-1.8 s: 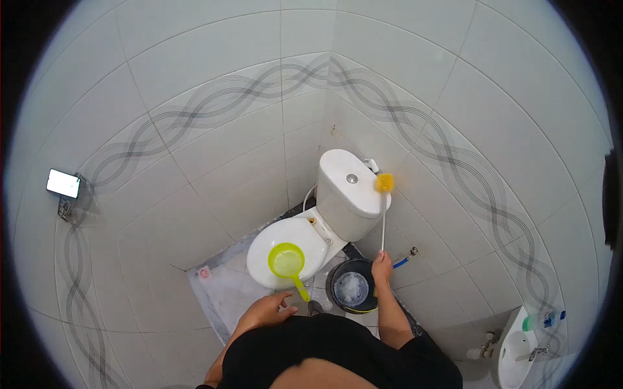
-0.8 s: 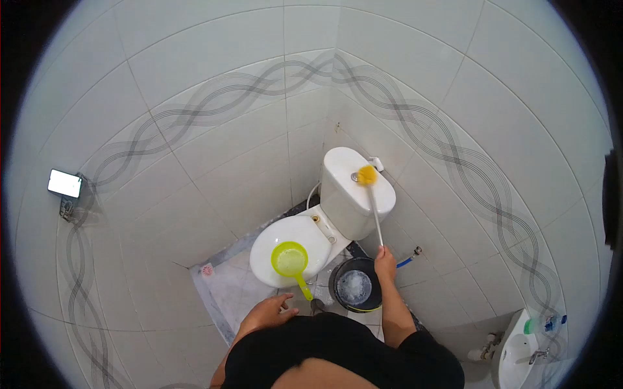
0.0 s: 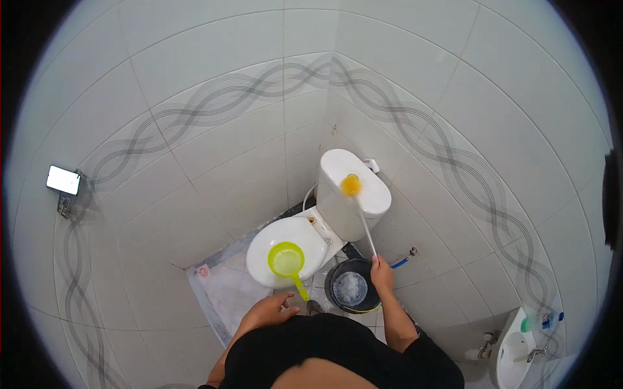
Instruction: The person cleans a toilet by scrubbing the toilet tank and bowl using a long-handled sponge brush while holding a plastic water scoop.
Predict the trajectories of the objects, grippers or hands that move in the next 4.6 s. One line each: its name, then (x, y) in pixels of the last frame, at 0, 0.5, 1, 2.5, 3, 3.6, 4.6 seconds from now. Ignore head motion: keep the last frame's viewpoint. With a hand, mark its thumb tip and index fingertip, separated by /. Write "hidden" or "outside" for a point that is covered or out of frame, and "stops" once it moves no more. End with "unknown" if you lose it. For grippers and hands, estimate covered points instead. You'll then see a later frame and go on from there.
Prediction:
long-handled yellow toilet brush: (363, 220) (373, 226) (367, 221) (345, 185) (341, 186) (326, 243) (315, 262)
right hand: (379, 256)/(380, 257) (375, 263)/(374, 263) (376, 260)/(376, 262) (364, 210)/(367, 213) (362, 209)/(364, 211) (348, 269)/(350, 268) (334, 264)/(335, 262)

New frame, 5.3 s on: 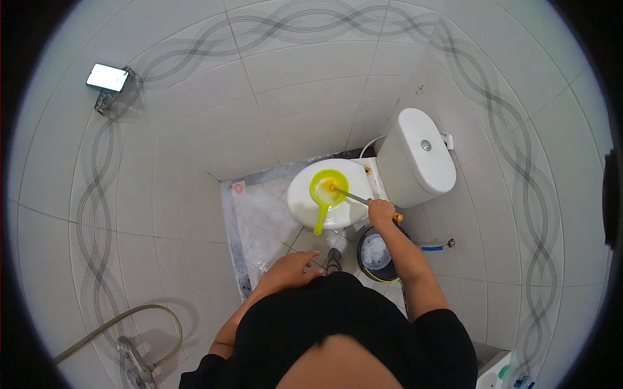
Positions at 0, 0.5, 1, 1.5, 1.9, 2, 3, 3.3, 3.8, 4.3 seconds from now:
long-handled yellow toilet brush: (357, 198) (355, 212) (430, 173) (434, 152) (426, 166) (437, 175) (428, 177) (420, 151) (421, 163) (444, 209)
left hand: (320, 272)/(317, 254) (316, 268)/(313, 250) (331, 269)/(330, 251) (327, 267)/(325, 249) (335, 260)/(336, 247) (338, 256)/(339, 245) (341, 242)/(343, 244) (335, 237)/(335, 237) (340, 236)/(340, 237) (348, 245)/(347, 245)
right hand: (372, 207)/(372, 206) (371, 227)/(366, 230) (429, 211)/(433, 204) (430, 180)/(434, 174) (424, 206)/(428, 201) (426, 209)/(431, 204) (421, 217)/(425, 212) (426, 187)/(430, 181) (417, 201)/(421, 197) (423, 241)/(428, 238)

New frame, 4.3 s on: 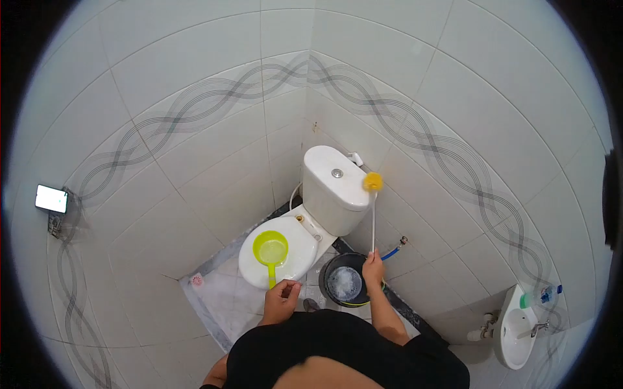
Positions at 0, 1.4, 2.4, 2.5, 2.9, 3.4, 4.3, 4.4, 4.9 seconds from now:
long-handled yellow toilet brush: (374, 218) (347, 183) (360, 217) (362, 210) (333, 192) (246, 229) (359, 209) (342, 203) (329, 180)
left hand: (298, 287)/(299, 287) (290, 288)/(290, 287) (297, 290)/(298, 290) (297, 291)/(298, 290) (287, 281)/(287, 278) (241, 221)/(257, 224) (281, 263)/(283, 263) (284, 271)/(287, 270) (282, 281)/(285, 279)
right hand: (369, 253)/(373, 248) (348, 206)/(350, 204) (372, 254)/(373, 249) (371, 245)/(373, 240) (342, 227)/(344, 221) (297, 272)/(303, 267) (365, 242)/(367, 236) (360, 241)/(361, 235) (343, 206)/(345, 201)

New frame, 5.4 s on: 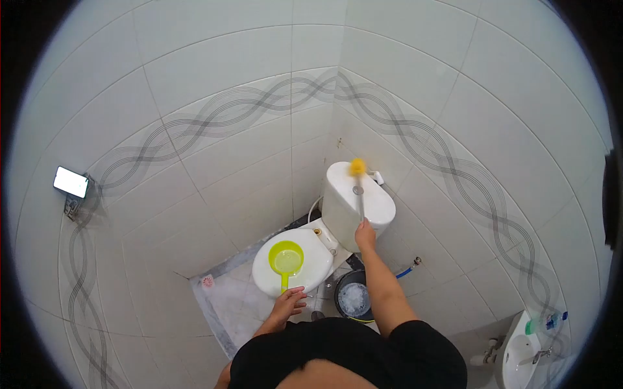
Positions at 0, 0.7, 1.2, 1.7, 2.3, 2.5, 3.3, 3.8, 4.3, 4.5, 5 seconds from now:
long-handled yellow toilet brush: (360, 196) (376, 235) (360, 213) (354, 188) (362, 218) (390, 233) (364, 209) (350, 196) (370, 215) (388, 235) (360, 217)
left hand: (301, 292)/(304, 289) (311, 295)/(314, 293) (308, 297)/(309, 295) (303, 314)/(299, 318) (308, 317)/(308, 313) (301, 305)/(306, 297) (297, 302)/(298, 298) stops
right hand: (365, 220)/(368, 215) (382, 276)/(384, 270) (372, 247)/(374, 240) (363, 214)/(365, 211) (372, 251)/(374, 246) (388, 265)/(390, 259) (375, 241)/(377, 237) (367, 222)/(369, 219) (374, 248)/(376, 242) (389, 269)/(391, 262) (373, 253)/(376, 251)

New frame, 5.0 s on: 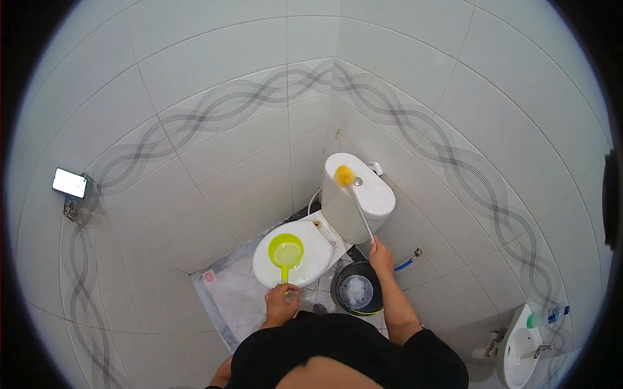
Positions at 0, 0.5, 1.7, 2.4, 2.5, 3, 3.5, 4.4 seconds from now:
long-handled yellow toilet brush: (359, 208) (341, 187) (370, 221) (374, 210) (367, 208) (365, 180) (357, 181) (309, 260)
left hand: (295, 294)/(295, 290) (293, 296)/(291, 293) (300, 294)/(300, 291) (299, 294)/(297, 291) (299, 294)/(298, 291) (307, 292)/(306, 289) (320, 285)/(319, 282) (282, 291)/(283, 286)
right hand: (373, 245)/(376, 242) (354, 213)/(357, 211) (383, 257)/(385, 254) (376, 243)/(379, 238) (371, 241)/(373, 237) (369, 205)/(371, 204) (372, 208)/(373, 205) (335, 271)/(336, 270)

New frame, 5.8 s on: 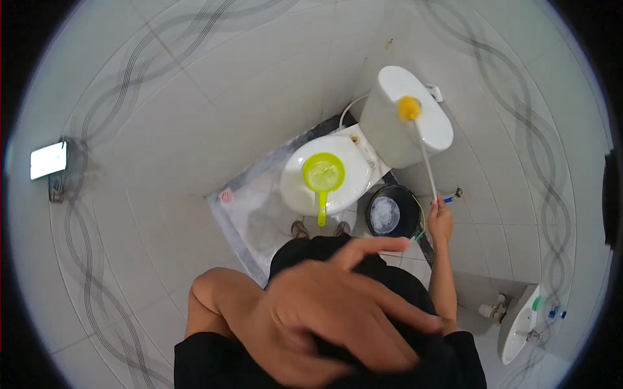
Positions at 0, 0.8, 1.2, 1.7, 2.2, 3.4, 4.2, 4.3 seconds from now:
long-handled yellow toilet brush: (423, 154) (429, 139) (413, 114) (412, 111) (438, 136) (426, 154) (409, 116) (426, 110)
left hand: (382, 375)/(366, 376) outside (341, 364)/(352, 354) outside (353, 148)/(355, 145) (374, 157)/(369, 157) (350, 197)/(350, 196) (351, 201)/(351, 199)
right hand: (433, 202)/(435, 196) (427, 176)/(429, 171) (428, 153)/(429, 151) (422, 150)/(424, 145) (428, 187)/(431, 181) (416, 199)/(419, 189) (421, 159)/(422, 152) (426, 143)/(428, 137)

